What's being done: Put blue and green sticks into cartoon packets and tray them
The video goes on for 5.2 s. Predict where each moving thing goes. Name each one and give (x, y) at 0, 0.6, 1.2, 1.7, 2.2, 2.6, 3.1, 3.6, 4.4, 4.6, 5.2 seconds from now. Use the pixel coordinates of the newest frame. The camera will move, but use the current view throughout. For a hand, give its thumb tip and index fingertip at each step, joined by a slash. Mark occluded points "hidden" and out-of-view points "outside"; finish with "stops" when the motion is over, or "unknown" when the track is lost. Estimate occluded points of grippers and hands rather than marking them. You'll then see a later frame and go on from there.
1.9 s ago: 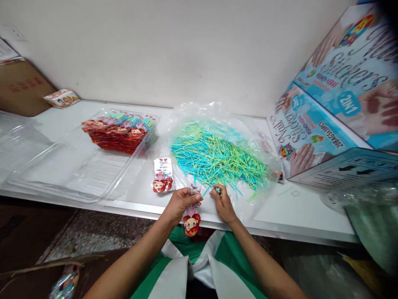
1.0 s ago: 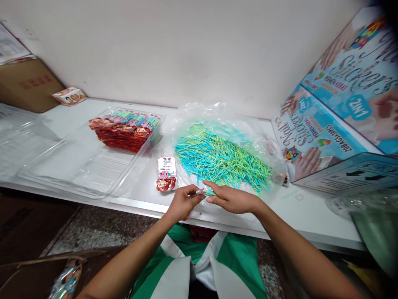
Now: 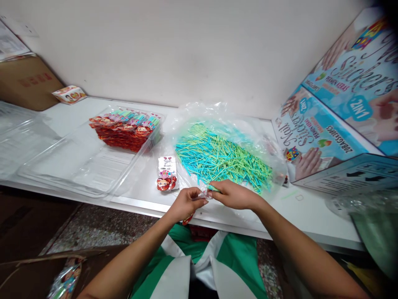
cartoon girl packet: (194, 206) (195, 205) (204, 202) (191, 222) (196, 220) (198, 219) (199, 220) (198, 220) (197, 220) (197, 221) (194, 220)
bunch of mostly green sticks: (212, 189) (211, 194) (210, 198) (208, 195) (203, 188) (204, 190) (205, 190) (205, 190) (207, 194) (208, 196) (203, 194)
left hand: (209, 202)/(205, 201) (208, 200)/(204, 200) (208, 204)/(211, 198) (212, 201)/(211, 206) (206, 190)/(208, 197) (207, 190)/(209, 197) (207, 192)/(211, 197) (208, 191)/(211, 197) (208, 193)/(212, 200) (209, 195)/(213, 202) (204, 192)/(208, 200)
right hand: (210, 193)/(215, 198) (213, 201)/(206, 185) (215, 205)/(206, 181) (206, 183)/(200, 175) (208, 185)/(207, 187) (213, 187)/(211, 186) (209, 186)/(208, 185) (210, 185)/(207, 179) (209, 183)/(206, 181) (211, 180)/(208, 183) (221, 199)/(217, 199)

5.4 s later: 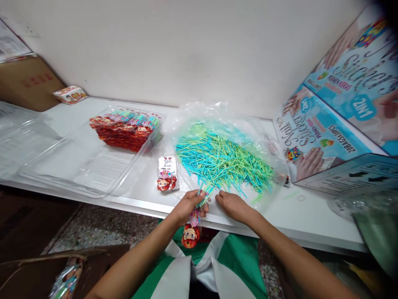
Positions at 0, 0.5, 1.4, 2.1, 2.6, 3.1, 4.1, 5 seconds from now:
cartoon girl packet: (195, 221) (194, 223) (194, 222) (198, 210) (195, 212) (200, 201) (201, 207) (201, 199)
bunch of mostly green sticks: (204, 194) (202, 196) (202, 192) (198, 190) (197, 196) (202, 190) (202, 196) (201, 184)
left hand: (205, 193)/(209, 200) (204, 193)/(207, 200) (207, 194)/(208, 200) (206, 208)/(208, 199) (205, 209)/(208, 201) (203, 209)/(207, 208) (205, 209)/(208, 211) (203, 203)/(208, 203)
right hand: (223, 204)/(220, 205) (227, 194)/(220, 189) (211, 187)/(205, 179) (212, 188)/(208, 171) (207, 193)/(197, 180) (214, 183)/(207, 174) (205, 187)/(204, 190) (203, 176)/(201, 175)

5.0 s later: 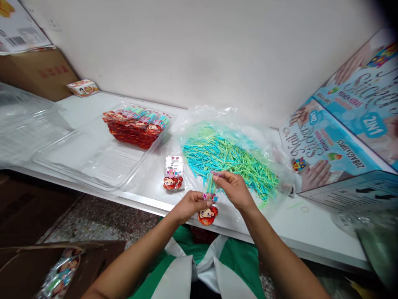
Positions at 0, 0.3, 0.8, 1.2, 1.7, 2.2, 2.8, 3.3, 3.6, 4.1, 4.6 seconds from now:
cartoon girl packet: (210, 199) (208, 197) (207, 195) (207, 196) (208, 193) (204, 190) (195, 184) (137, 118) (138, 117) (144, 116) (144, 119)
bunch of mostly green sticks: (211, 185) (209, 183) (211, 184) (211, 181) (213, 178) (209, 175) (201, 168) (144, 111) (142, 112) (149, 113) (147, 115)
left hand: (212, 204)/(216, 204) (211, 202)/(215, 202) (210, 197)/(213, 203) (210, 198)/(213, 201) (210, 196)/(214, 202) (206, 190)/(206, 196) (196, 181)/(195, 181) (143, 116)/(135, 110) (144, 118)/(134, 112) (148, 114)/(145, 114) (176, 167)/(168, 160)
right hand: (214, 178)/(211, 176) (214, 177)/(213, 175) (211, 180)/(210, 176) (212, 180)/(209, 176) (210, 183)/(210, 183) (204, 179)/(203, 176) (197, 170)/(199, 165) (211, 170)/(210, 166) (217, 171)/(215, 169) (213, 174)/(211, 174) (211, 183)/(208, 183)

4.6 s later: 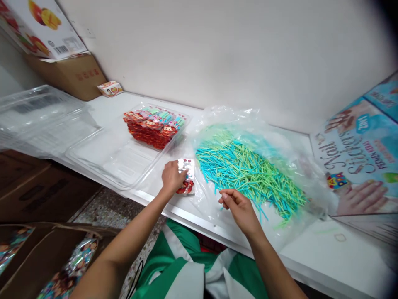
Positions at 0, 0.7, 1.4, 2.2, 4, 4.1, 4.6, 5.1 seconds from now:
cartoon girl packet: (186, 176) (185, 174) (209, 215) (205, 218) hidden (197, 220) (209, 222) (214, 221)
bunch of blue sticks: hidden hidden hidden hidden (229, 206) (229, 206) (264, 206) (253, 203)
left hand: (188, 170)/(180, 162) (177, 169)/(177, 168) (217, 199)/(217, 200) (213, 204)/(210, 205) unknown
right hand: (225, 194)/(221, 193) (233, 204)/(226, 201) (222, 214)/(220, 223) (218, 186)/(221, 186) (228, 185)/(225, 189) (238, 187)/(231, 192) (261, 205)/(258, 204) (253, 207)/(249, 206)

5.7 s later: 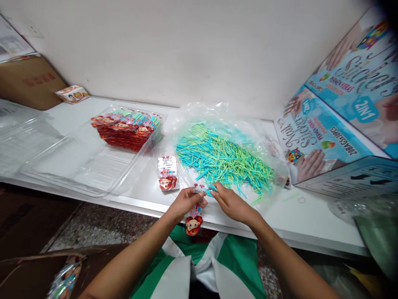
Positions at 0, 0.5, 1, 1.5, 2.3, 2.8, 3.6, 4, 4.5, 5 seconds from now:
cartoon girl packet: (195, 212) (193, 206) (195, 199) (194, 198) (192, 224) (198, 220) stops
left hand: (206, 194)/(208, 196) (206, 196)/(204, 199) (205, 198)/(204, 201) (204, 198)/(203, 202) (209, 201)/(210, 207) (205, 192)/(209, 198) (206, 192)/(210, 197) (207, 193)/(210, 200) stops
right hand: (213, 193)/(211, 193) (212, 195)/(207, 190) (209, 201)/(204, 192) (208, 202)/(201, 191) (203, 185)/(197, 180) (209, 186)/(208, 189) (211, 188)/(208, 188) (209, 185)/(206, 184) (210, 186)/(209, 188) (210, 184)/(206, 184)

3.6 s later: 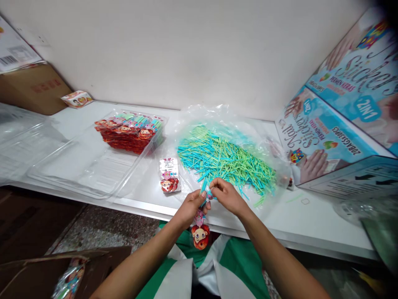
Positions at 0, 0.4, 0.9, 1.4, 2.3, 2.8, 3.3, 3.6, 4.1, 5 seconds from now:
cartoon girl packet: (201, 222) (202, 223) (200, 225) (200, 225) (194, 222) (191, 220) (191, 219) (190, 221) (192, 220) (194, 218)
bunch of blue sticks: (205, 190) (207, 194) (207, 197) (207, 197) (201, 196) (198, 194) (197, 194) (197, 195) (198, 195) (201, 194)
left hand: (207, 193)/(211, 198) (209, 194)/(212, 202) (209, 194)/(214, 202) (209, 195)/(213, 203) (200, 192)/(204, 198) (198, 191)/(203, 197) (197, 191)/(201, 197) (197, 191)/(201, 198) (198, 190)/(202, 197) (202, 190)/(205, 196)
right hand: (212, 189)/(210, 189) (210, 186)/(207, 186) (211, 188)/(210, 190) (211, 186)/(208, 186) (210, 191)/(211, 190) (209, 184)/(209, 184) (209, 180)/(208, 182) (206, 181)/(204, 178) (215, 177)/(210, 167) (218, 166)/(216, 165)

